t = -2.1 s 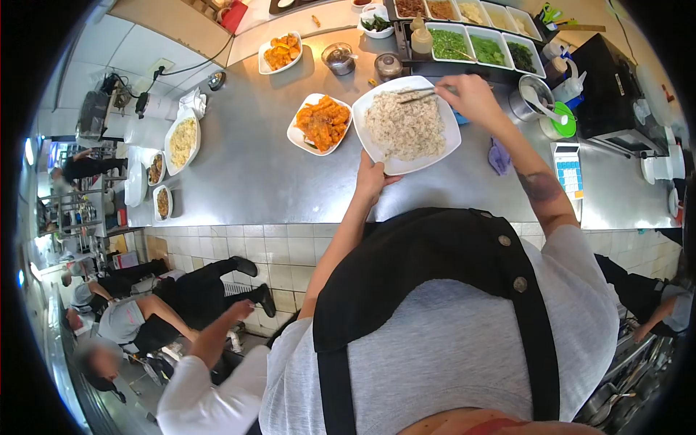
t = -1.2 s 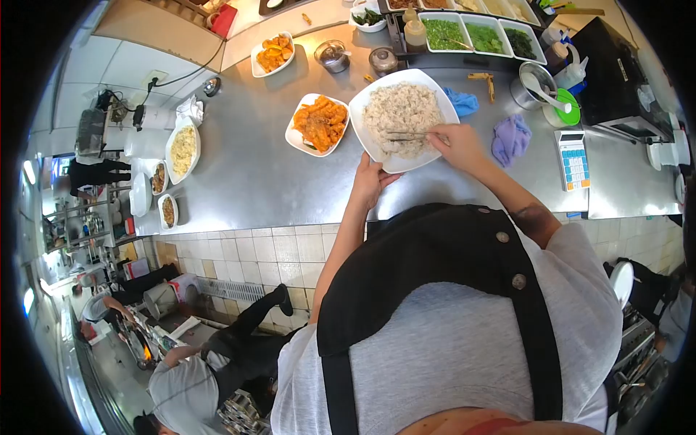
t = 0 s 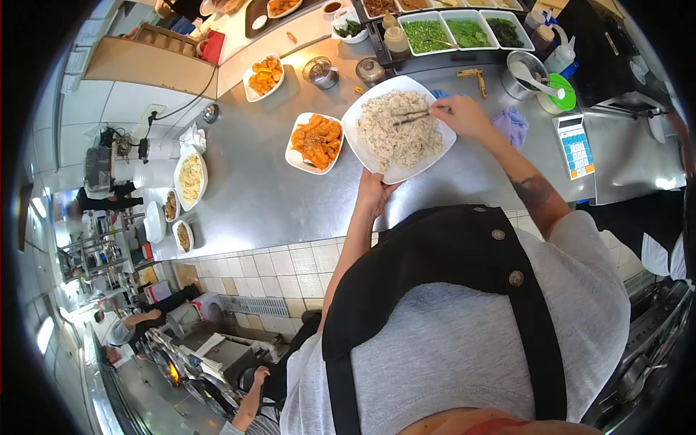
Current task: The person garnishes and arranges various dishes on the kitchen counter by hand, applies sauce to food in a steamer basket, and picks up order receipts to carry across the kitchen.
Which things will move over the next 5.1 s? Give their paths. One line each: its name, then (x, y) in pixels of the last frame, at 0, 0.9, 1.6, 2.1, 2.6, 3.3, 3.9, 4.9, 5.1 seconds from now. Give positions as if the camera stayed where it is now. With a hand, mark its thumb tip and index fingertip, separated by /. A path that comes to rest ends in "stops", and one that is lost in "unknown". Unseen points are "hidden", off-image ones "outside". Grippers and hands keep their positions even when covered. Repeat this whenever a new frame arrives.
large white plate of rice: (398, 128) (405, 123) (405, 122) (405, 124) (405, 125) (406, 122) (408, 115) stops
small metal tongs: (413, 116) (432, 121) (415, 156) (532, 78) hidden hidden hidden hidden hidden
metal garnish spoon: hidden hidden hidden hidden hidden hidden outside (419, 95) outside
left hand: (385, 174)/(386, 158) (412, 171)/(427, 174) (404, 170)/(417, 169) (400, 165)/(398, 152) (399, 167)/(393, 153) (400, 162)/(396, 150) (407, 157)/(403, 143) (398, 153)/(391, 131) (401, 157)/(395, 131)
right hand: (434, 110)/(435, 107) (454, 127)/(455, 125) (440, 154)/(438, 146) (543, 79)/(550, 81) (415, 1)/outside outside/(434, 0) outside (436, 85)/(440, 84) (451, 3)/(452, 8)

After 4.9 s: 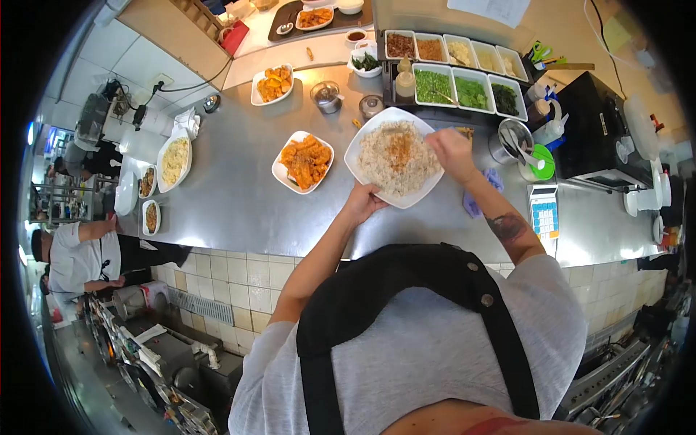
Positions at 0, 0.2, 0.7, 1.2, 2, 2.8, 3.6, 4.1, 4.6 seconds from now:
large white plate of rice: (397, 158) (399, 160) (284, 163) (218, 163) (230, 125) stops
white bowl of orange glazed food with sesame: (303, 162) (303, 162) (304, 162) (304, 162) (276, 124) (281, 123) stops
metal garnish spoon: (413, 144) (444, 51) hidden hidden hidden hidden hidden hidden hidden
left hand: (379, 191)/(378, 169) (382, 195)/(382, 170) (261, 217)/(268, 193) (198, 189)/(205, 176) (197, 140)/(202, 141) (208, 198)/(198, 181) (208, 194)/(202, 182) (198, 209)/(197, 206) (164, 233)/(168, 231)
right hand: (431, 138)/(435, 137) (467, 66)/(466, 71) (434, 68)/(438, 59) (333, 149)/(328, 160) (292, 133)/(288, 139) (240, 55)/(240, 40) (274, 71)/(278, 72) (235, 107)/(248, 117) (178, 190)/(181, 174)

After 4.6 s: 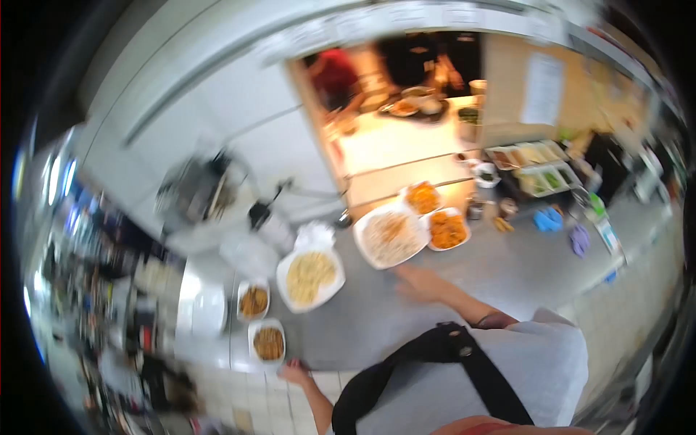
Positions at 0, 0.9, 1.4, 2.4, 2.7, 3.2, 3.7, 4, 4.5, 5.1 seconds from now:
white bowl of brown stir-fry: (268, 341) (342, 327) (444, 240) (479, 177) (487, 152) (495, 143) (513, 135) (515, 139) stops
metal garnish spoon: hidden hidden hidden hidden hidden hidden (539, 158) (535, 166) (539, 159) (537, 143)
left hand: (283, 363)/(285, 361) (341, 354)/(338, 348) (428, 262)/(433, 257) (465, 186)/(469, 185) (474, 157)/(477, 158) (483, 145)/(486, 148) (502, 138)/(505, 140) (505, 141)/(508, 144) (507, 144)/(509, 148) (507, 147)/(508, 148)
right hand: (400, 287)/(397, 271) (399, 318)/(389, 322) (470, 219)/(446, 218) (547, 152)/(546, 154) (535, 159)/(537, 158) (542, 149)/(542, 150) (546, 150)/(545, 151) (544, 158)/(544, 159) (547, 155)/(547, 156) (547, 139)/(548, 137)

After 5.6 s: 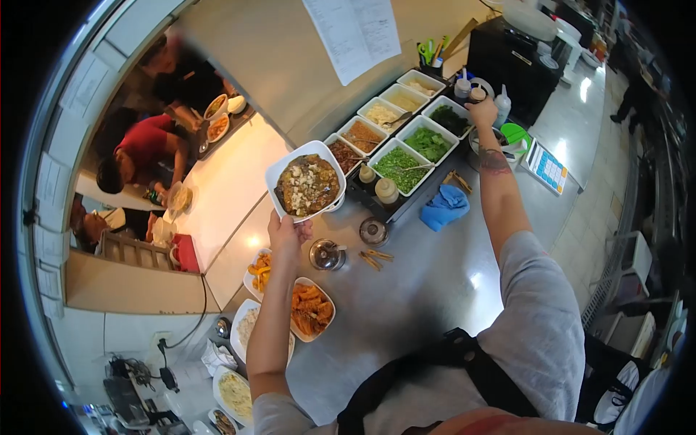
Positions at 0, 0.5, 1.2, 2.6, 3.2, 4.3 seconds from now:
white bowl of brown stir-fry: (307, 183) (299, 184) (277, 185) (267, 200) stops
squeeze bottle of dark sauce: (477, 98) (356, 110) (287, 150) (470, 91) hidden hidden
left hand: (289, 213)/(292, 203) (291, 209)/(293, 204) (273, 208)/(276, 204) (263, 397)/(269, 395) (330, 411)/(318, 411) (331, 410)/(319, 410)
right hand: (465, 105)/(484, 99) (362, 116)/(350, 105) (295, 163)/(288, 149) (460, 79)/(467, 83) (91, 144)/(70, 125) (86, 151)/(62, 137)

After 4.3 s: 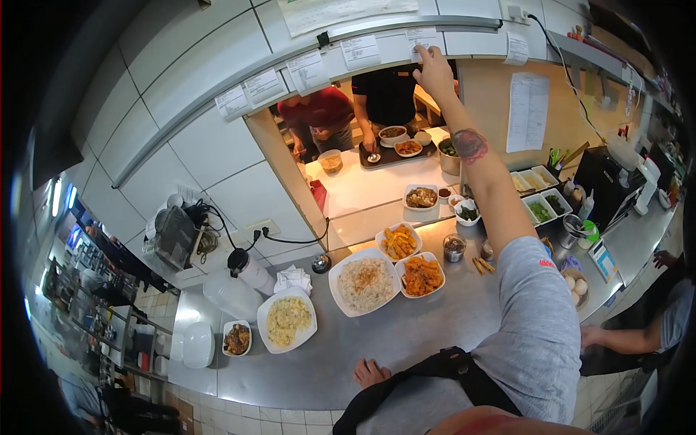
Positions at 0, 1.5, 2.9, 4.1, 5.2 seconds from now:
white paper order receipt: hidden (140, 235) (219, 332) (650, 329) hidden
white paper order receipt: hidden hidden (226, 343) (611, 333) hidden
left hand: (382, 369)/(372, 363) (122, 288)/(128, 279) (225, 346)/(225, 340) (611, 341)/(609, 338) (641, 281)/(638, 281)
right hand: (418, 70)/(416, 50) (133, 228)/(144, 221) (231, 323)/(234, 321) (652, 333)/(649, 334) unknown

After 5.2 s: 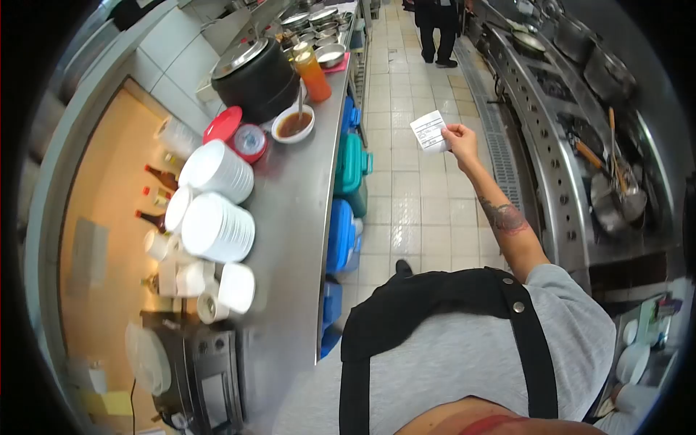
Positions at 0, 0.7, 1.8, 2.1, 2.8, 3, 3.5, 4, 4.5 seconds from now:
white paper order receipt: (430, 132) outside hidden hidden hidden hidden hidden hidden hidden
white paper order receipt: hidden (358, 137) (448, 136) (439, 142) (472, 310) (501, 309) outside outside outside
left hand: (359, 326)/(357, 325) (354, 135)/(355, 139) (442, 139)/(449, 143) (439, 140)/(439, 146) (475, 311)/(475, 312) (496, 320)/(499, 316) (478, 423)/(483, 420) outside outside
right hand: (443, 128)/(444, 127) outside outside outside outside unknown

